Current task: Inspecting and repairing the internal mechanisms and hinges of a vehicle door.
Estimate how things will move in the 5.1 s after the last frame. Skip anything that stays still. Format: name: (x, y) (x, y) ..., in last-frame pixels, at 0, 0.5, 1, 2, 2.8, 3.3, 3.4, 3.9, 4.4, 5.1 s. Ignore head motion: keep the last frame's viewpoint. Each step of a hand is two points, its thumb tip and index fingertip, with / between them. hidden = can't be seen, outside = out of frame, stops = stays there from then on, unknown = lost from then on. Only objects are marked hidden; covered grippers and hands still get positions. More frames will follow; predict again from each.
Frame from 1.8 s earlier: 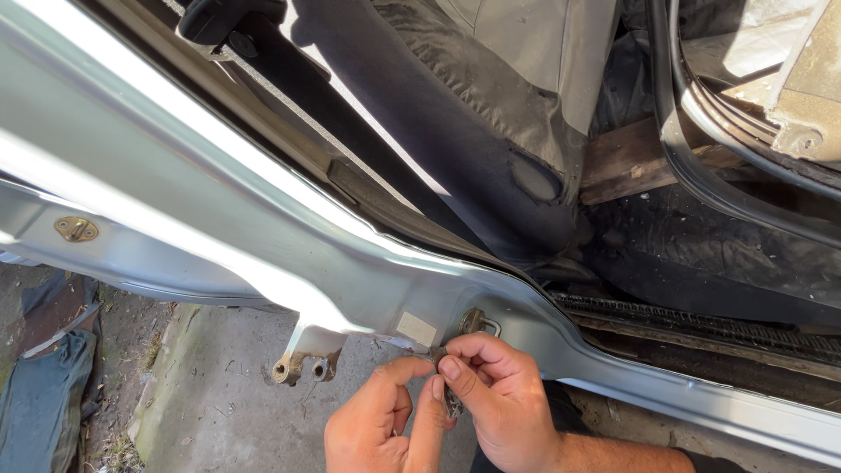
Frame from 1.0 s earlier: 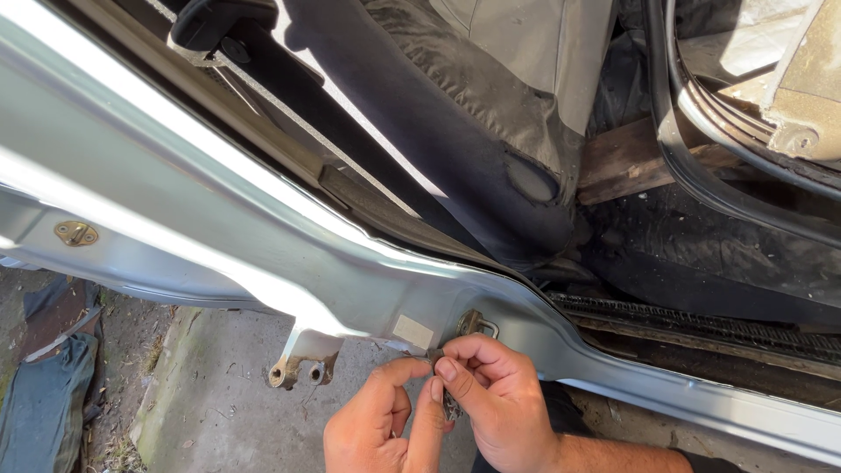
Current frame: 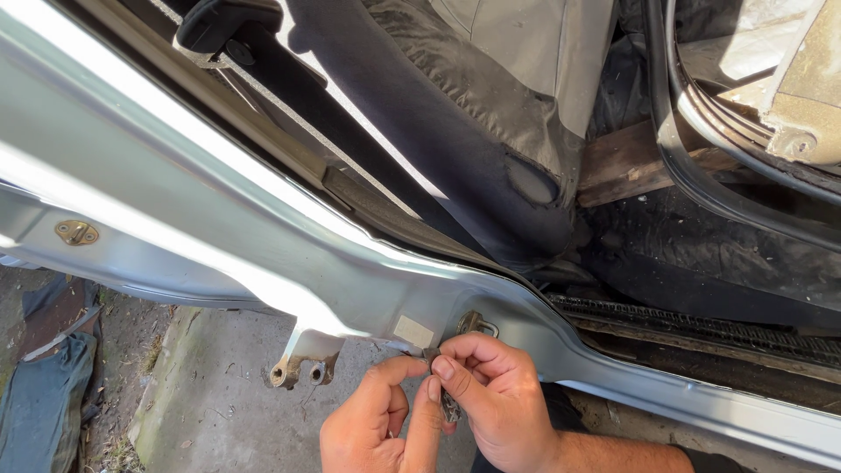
small dark piece of sandpaper: (440, 378) (443, 379) (442, 379) (480, 378) (484, 376) (505, 363) (507, 362) (504, 361) (504, 363) (479, 364)
left hand: (436, 388)/(430, 372) (437, 389)/(432, 373) (436, 389)/(430, 374) (428, 346)/(412, 380) (418, 367)/(409, 366) (419, 363)/(412, 373) (438, 362)/(410, 372) (424, 368)/(414, 364) (423, 366)/(417, 372) (420, 388)/(422, 352)
right hand: (443, 369)/(438, 370) (446, 370)/(442, 371) (444, 368)/(439, 371) (484, 364)/(479, 362) (492, 360)/(483, 359) (513, 351)/(506, 341) (516, 348)/(511, 338) (511, 347)/(503, 337) (513, 351)/(505, 339) (484, 362)/(486, 353)

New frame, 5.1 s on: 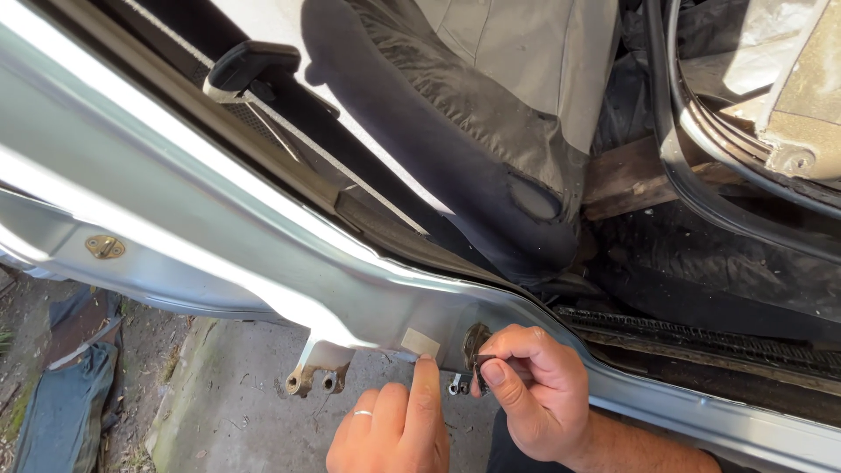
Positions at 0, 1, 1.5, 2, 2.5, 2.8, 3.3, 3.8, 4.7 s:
left hand: (426, 395)/(428, 360) (423, 371)/(414, 396) (416, 398)/(402, 407) (413, 403)/(395, 412) (415, 404)/(395, 413) (417, 404)/(397, 415) (416, 403)/(400, 411) (400, 367)/(388, 355) outside
right hand: (486, 370)/(488, 362) (450, 371)/(447, 361) (425, 364)/(421, 361) (419, 366)/(421, 360) (422, 366)/(423, 367) (419, 366)/(420, 365) (418, 365)/(420, 364) (443, 371)/(439, 352) outside

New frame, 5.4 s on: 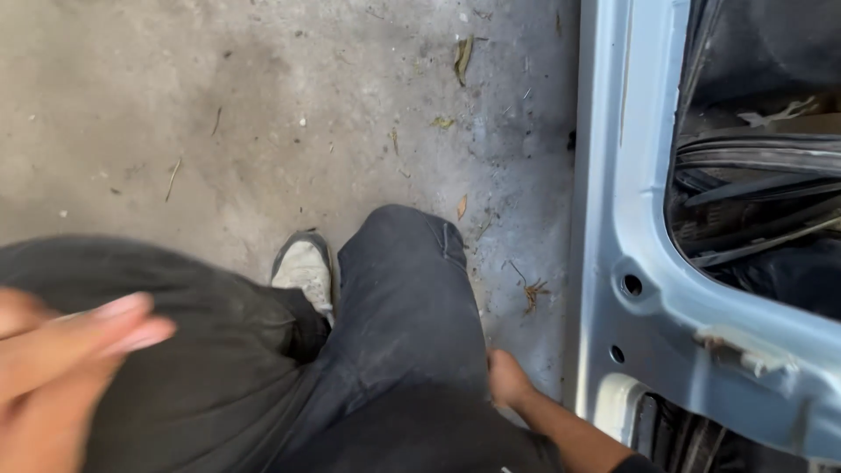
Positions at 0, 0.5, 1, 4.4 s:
right hand: (478, 362)/(468, 366) (470, 318)/(469, 321) (460, 289)/(454, 280) outside

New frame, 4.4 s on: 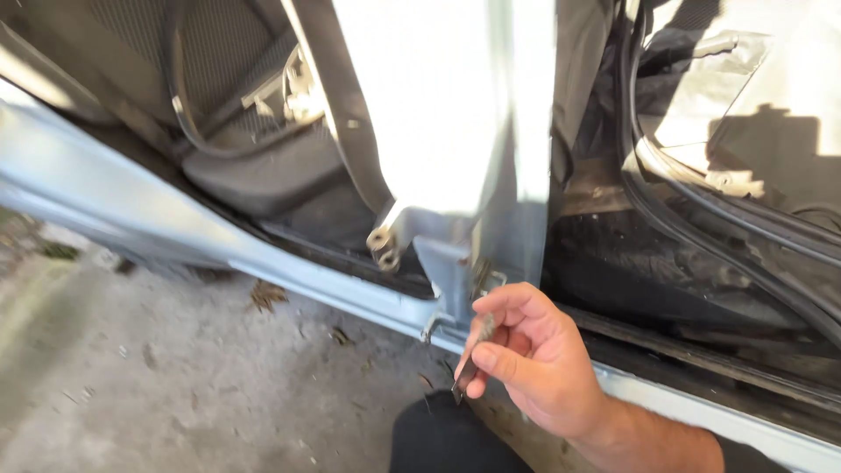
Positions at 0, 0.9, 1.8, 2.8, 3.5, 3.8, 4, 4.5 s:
small dark piece of sandpaper: (473, 355) (540, 312) (529, 290) (521, 290) stops
left hand: (325, 446)/(319, 447) (553, 334)/(556, 330) (536, 290)/(533, 288) (523, 290)/(522, 289) stops
right hand: (482, 359)/(481, 310) (552, 314)/(543, 309) (527, 290)/(515, 293) (518, 294)/(507, 296) stops

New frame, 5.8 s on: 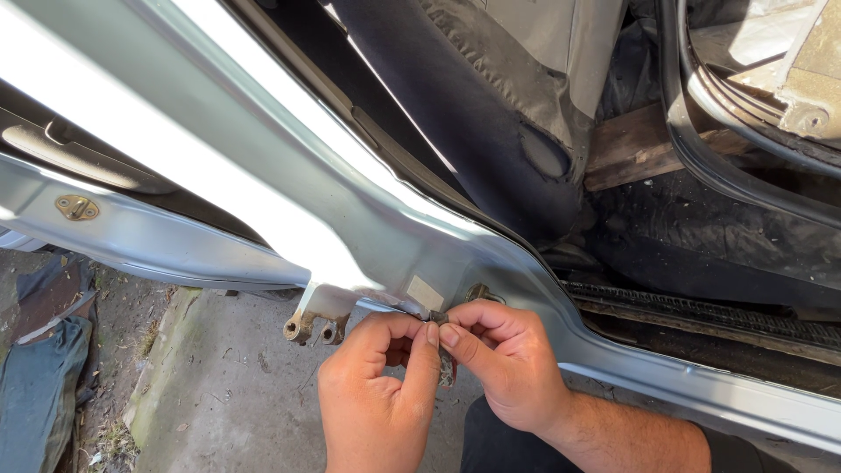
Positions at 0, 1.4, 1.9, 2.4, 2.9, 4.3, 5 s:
small dark piece of sandpaper: (443, 343) (488, 385) (481, 401) (459, 336) (449, 334) (451, 348) (451, 349)
left hand: (433, 340)/(431, 344) (433, 318)/(424, 344) (459, 394)/(463, 399) (442, 319)/(422, 341) (438, 342)/(424, 338) (439, 341)/(426, 343) (440, 342)/(427, 344)
right hand: (446, 341)/(443, 345) (491, 376)/(493, 377) (482, 401)/(487, 401) (464, 339)/(459, 340) (451, 338)/(450, 327) (456, 338)/(446, 337) (455, 338)/(446, 337)

